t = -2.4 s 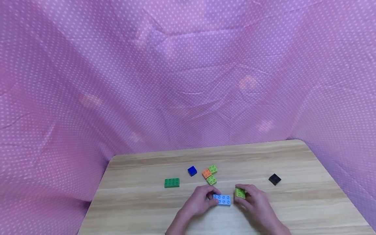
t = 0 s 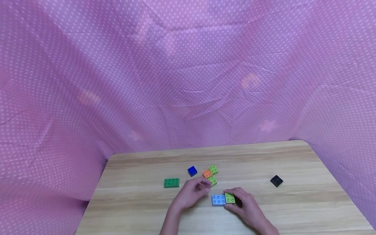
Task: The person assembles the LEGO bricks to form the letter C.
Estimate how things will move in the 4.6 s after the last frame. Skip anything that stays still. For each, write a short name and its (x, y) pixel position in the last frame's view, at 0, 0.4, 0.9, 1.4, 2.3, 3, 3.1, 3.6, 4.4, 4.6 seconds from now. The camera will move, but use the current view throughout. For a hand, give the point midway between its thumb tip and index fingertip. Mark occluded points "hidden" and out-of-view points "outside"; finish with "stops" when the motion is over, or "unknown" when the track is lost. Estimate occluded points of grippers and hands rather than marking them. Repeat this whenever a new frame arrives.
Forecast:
dark blue 2x2 brick: (192, 171) (192, 171) (194, 173) (206, 190) (211, 198) stops
left hand: (208, 186) (194, 170) (194, 172) (205, 189) (212, 198) stops

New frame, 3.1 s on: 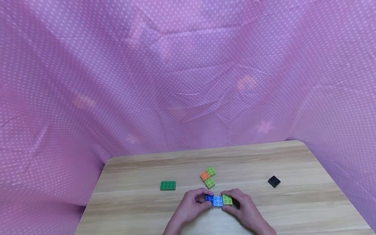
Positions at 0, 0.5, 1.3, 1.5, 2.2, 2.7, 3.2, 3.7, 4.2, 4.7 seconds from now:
orange 2x2 brick: (204, 176) (204, 176) (204, 176) (204, 176) (204, 176) (204, 176) (204, 176) (204, 176) (201, 179) (203, 185)
dark green 2x4 brick: (168, 185) (168, 185) (168, 185) (168, 185) (168, 185) (168, 185) (180, 183) (174, 182) stops
left hand: (210, 199) (209, 199) (208, 199) (210, 200) (203, 194) (165, 180) (187, 179) (204, 175) (201, 179) (202, 184)

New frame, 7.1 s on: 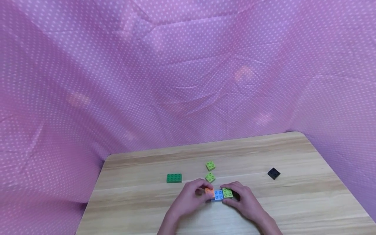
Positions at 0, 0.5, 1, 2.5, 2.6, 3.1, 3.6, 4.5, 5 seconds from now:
lime green 2x2 brick: (210, 178) (210, 178) (210, 177) (209, 189) stops
left hand: (210, 189) (207, 176) (209, 178) (208, 186) (208, 186) (208, 186) (208, 186) (202, 172) (207, 164)

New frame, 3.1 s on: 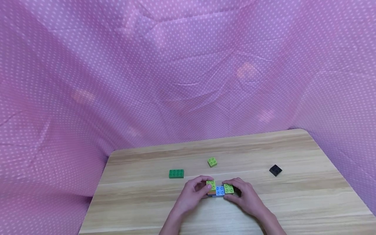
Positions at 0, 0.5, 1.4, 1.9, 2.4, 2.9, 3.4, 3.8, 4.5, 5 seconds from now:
lime green 2x2 brick: (212, 162) (212, 162) (212, 162) (212, 161) (212, 161) (210, 168) (210, 181) stops
left hand: (210, 182) (210, 183) (204, 169) (209, 161) (212, 161) (210, 167) (211, 180) (211, 183) stops

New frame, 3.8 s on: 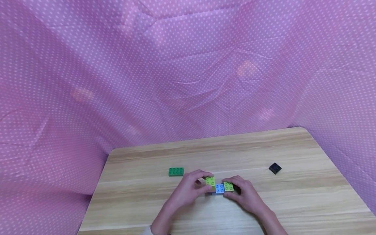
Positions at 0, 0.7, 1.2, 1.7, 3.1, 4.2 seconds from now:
dark green 2x4 brick: (176, 172) (176, 172) (176, 172) (176, 172) (195, 171) (218, 178)
left hand: (211, 181) (212, 183) (211, 182) (192, 177) (190, 172) (212, 179)

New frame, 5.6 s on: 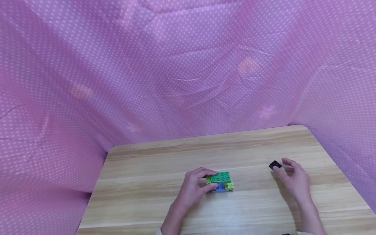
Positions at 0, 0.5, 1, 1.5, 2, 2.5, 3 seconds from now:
black 2x2 brick: (275, 166) (272, 165) (238, 177) (232, 179) hidden hidden hidden
right hand: (276, 163) (266, 164) (233, 178) (225, 180) (224, 176) (224, 175) (224, 173)

